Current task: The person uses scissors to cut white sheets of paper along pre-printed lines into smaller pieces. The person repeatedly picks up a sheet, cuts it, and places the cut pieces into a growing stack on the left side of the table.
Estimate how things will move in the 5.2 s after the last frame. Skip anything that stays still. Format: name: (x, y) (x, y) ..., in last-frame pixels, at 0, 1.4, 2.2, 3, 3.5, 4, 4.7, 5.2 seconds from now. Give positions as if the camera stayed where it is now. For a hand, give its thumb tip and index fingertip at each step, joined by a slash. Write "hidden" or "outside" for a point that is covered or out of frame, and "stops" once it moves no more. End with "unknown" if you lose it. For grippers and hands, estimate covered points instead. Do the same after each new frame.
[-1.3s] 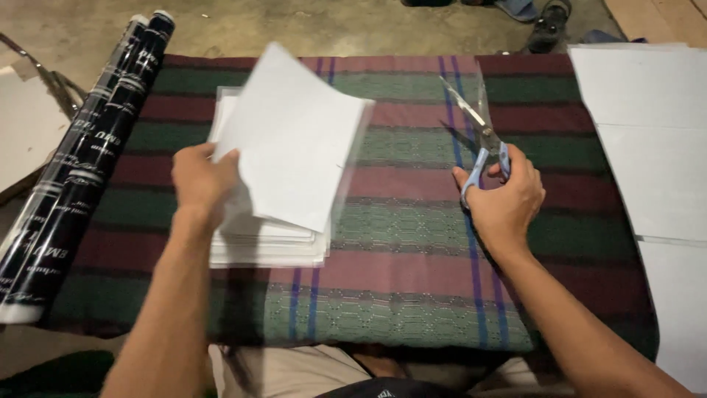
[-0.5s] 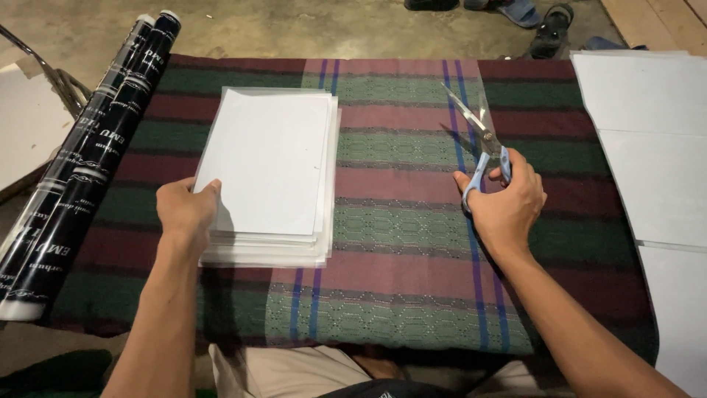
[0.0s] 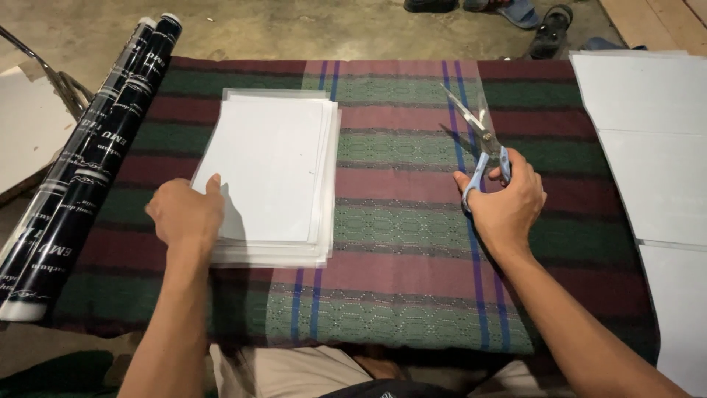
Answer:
blue-handled scissors: (489, 145) (530, 161) stops
single laminated white sheet: (265, 168) (245, 202) stops
strip of laminated white sheets: (658, 186) (702, 185) outside (478, 124) (430, 129) (424, 106) (394, 117) (392, 124)
left hand: (214, 183)/(191, 192) (333, 173)/(321, 160) (331, 174)/(321, 159) (436, 162)/(378, 136) (367, 160)/(335, 156) (349, 160)/(324, 151) (319, 151)/(279, 147) (326, 159)/(304, 162)
right hand: (457, 178)/(503, 155) (608, 160)/(636, 161) (670, 175)/(658, 161) (446, 187)/(437, 160) (500, 192)/(507, 152) (513, 194)/(517, 193) (564, 174)/(603, 160) (535, 166)/(548, 155)

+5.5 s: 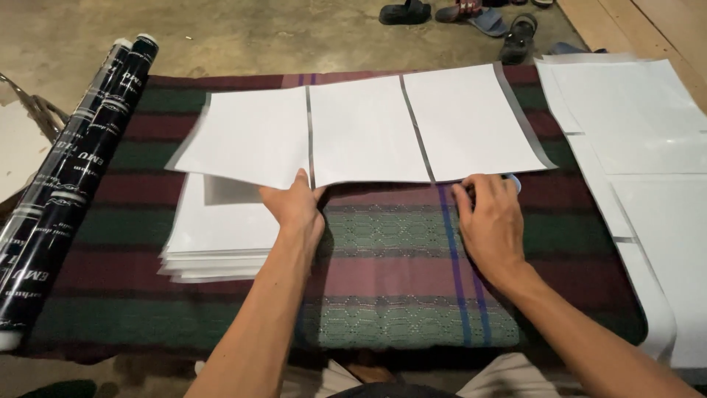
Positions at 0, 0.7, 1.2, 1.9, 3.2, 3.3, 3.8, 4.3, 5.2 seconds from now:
blue-handled scissors: (486, 180) (479, 184) (475, 163) (481, 208) (389, 278) (385, 278) (362, 255) (359, 253) (357, 250)
strip of laminated white sheets: (362, 132) (365, 130) (375, 120) (376, 115) (379, 127) stops
left hand: (299, 174)/(262, 185) (309, 160)/(287, 169) (316, 167)/(289, 173) (329, 162)/(308, 169) (338, 181)/(335, 191) (339, 180)/(338, 190) (340, 185)/(343, 198) (339, 189)/(345, 202) (342, 191)/(349, 203)
right hand: (456, 193)/(466, 191) (477, 200)/(490, 195) (479, 165)/(487, 161) (498, 236)/(512, 224) (383, 251)/(389, 292) (383, 247)/(386, 291) (359, 223)/(367, 258) (356, 220)/(370, 255) (357, 227)/(378, 258)

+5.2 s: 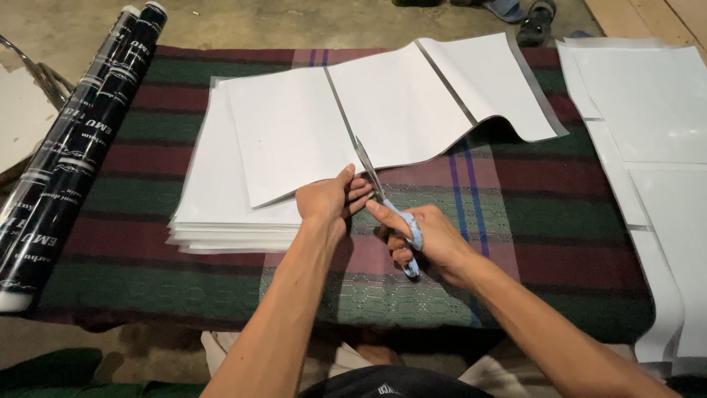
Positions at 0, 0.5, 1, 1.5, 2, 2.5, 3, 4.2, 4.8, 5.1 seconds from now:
blue-handled scissors: (383, 200) (381, 205) (375, 188) (374, 190) (456, 170) (549, 98) (571, 109) (443, 158) (396, 191) (388, 176)
strip of laminated white sheets: (393, 105) (393, 106) (395, 111) (395, 110) (392, 109) (400, 112) (418, 114) (427, 119) stops
left hand: (352, 167)/(359, 180) (352, 168)/(358, 181) (352, 171)/(360, 183) (354, 170)/(360, 182) (347, 170)/(350, 184) (350, 172)/(356, 185) (361, 172)/(362, 183) (362, 176)/(368, 152) (354, 167)/(364, 148) (362, 173)/(371, 146)
right hand: (368, 201)/(388, 233) (364, 210)/(391, 241) (357, 189)/(376, 220) (357, 201)/(380, 229) (440, 208)/(450, 185) (490, 108)/(523, 124) (529, 135)/(544, 128) (423, 170)/(434, 190) (383, 190)/(385, 235) (371, 176)/(377, 218)

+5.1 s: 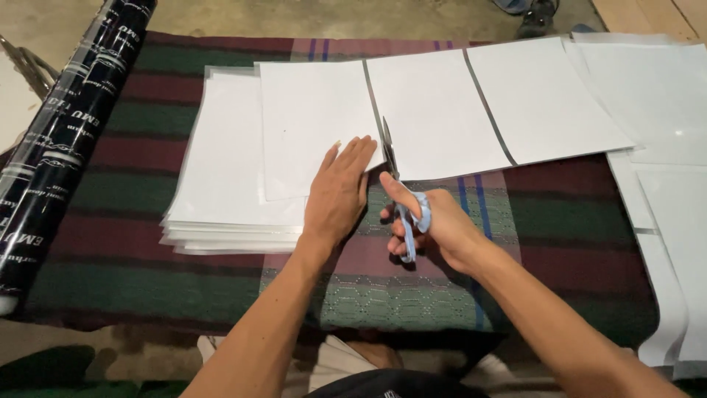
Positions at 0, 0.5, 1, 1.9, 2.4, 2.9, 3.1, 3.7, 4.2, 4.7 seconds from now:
blue-handled scissors: (397, 177) (391, 168) (392, 169) (389, 144) (388, 145) (382, 134) (381, 134) (379, 127) (381, 129) (379, 116)
strip of laminated white sheets: (433, 112) (433, 111) (433, 111) (431, 111) (430, 111) (431, 112) (430, 112) (431, 115) (488, 111) (488, 111)
left hand: (367, 171)/(377, 144) (369, 173)/(378, 144) (369, 173)/(378, 145) (361, 168)/(369, 141) (361, 168)/(365, 142) (362, 170)/(366, 146) (361, 172)/(365, 149) (362, 173)/(368, 153) (369, 186)/(369, 173) (339, 134)/(317, 112)
right hand: (379, 177)/(384, 221) (372, 170)/(385, 207) (371, 176)/(392, 209) (374, 126)/(383, 169) (370, 138)/(382, 179) (363, 129)/(379, 171) (362, 133)/(381, 170) (358, 122)/(380, 162) (361, 133)/(383, 162) (356, 112)/(378, 147)

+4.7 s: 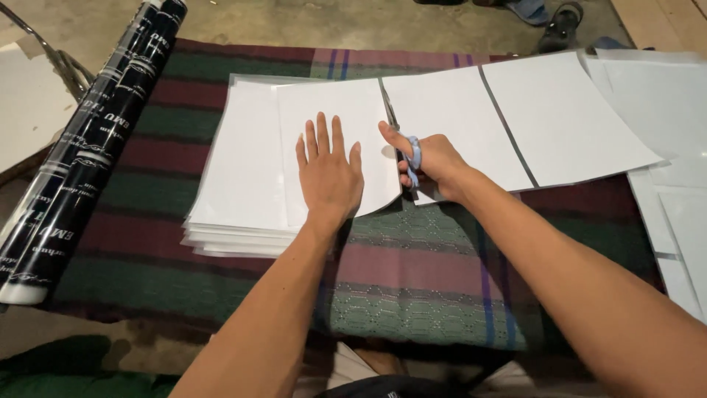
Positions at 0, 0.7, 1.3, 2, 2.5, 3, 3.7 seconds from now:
blue-handled scissors: (398, 129) (394, 116) (410, 120) (458, 139) stops
single laminated white sheet: hidden hidden (341, 145) (338, 148) (278, 152) (279, 152) (281, 163)
left hand: (357, 145)/(336, 122) (357, 145)/(336, 122) (355, 147)/(336, 125) (314, 157)/(248, 121) (216, 152)/(214, 144) (208, 152)/(207, 145) (331, 135)/(360, 134)
right hand: (375, 125)/(395, 159) (376, 107)/(389, 140) (385, 133)/(408, 160) (435, 172)/(469, 157) (433, 174)/(471, 157) (436, 174)/(470, 157) (438, 173)/(468, 170)

